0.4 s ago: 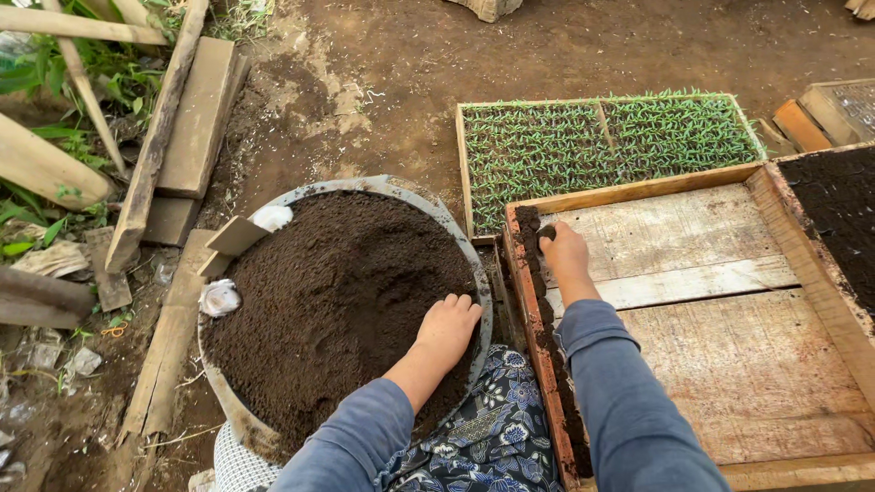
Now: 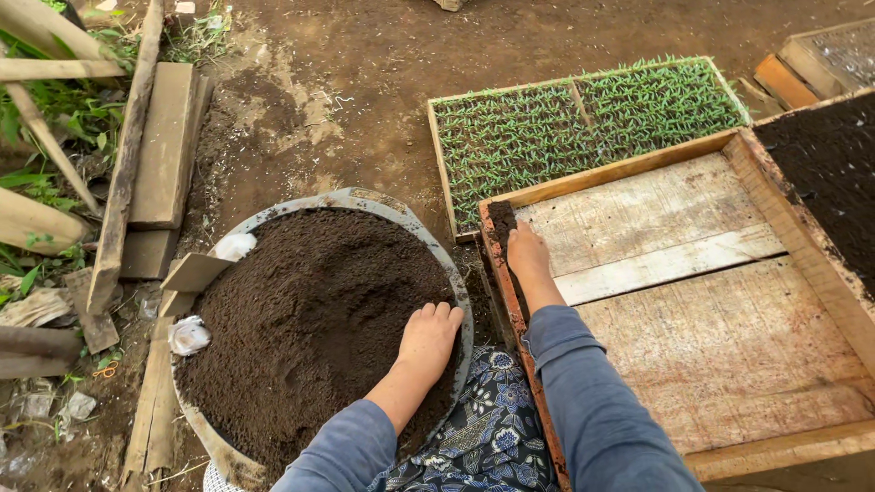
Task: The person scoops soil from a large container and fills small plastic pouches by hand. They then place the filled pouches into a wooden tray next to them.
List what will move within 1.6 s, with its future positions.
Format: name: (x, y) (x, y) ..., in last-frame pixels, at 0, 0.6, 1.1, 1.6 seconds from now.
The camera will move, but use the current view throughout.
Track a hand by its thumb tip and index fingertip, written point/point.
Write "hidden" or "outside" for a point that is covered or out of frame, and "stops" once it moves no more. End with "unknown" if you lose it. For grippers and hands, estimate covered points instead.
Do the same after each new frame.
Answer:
small dark soil plug: (509, 232) (509, 233) (507, 239) (461, 272)
left hand: (442, 334)/(450, 324) (435, 333)/(444, 326) (183, 447)/(182, 421) outside/(141, 491)
right hand: (517, 231)/(520, 223) (513, 232)/(522, 222) (503, 242)/(521, 222) (388, 394)/(400, 394)

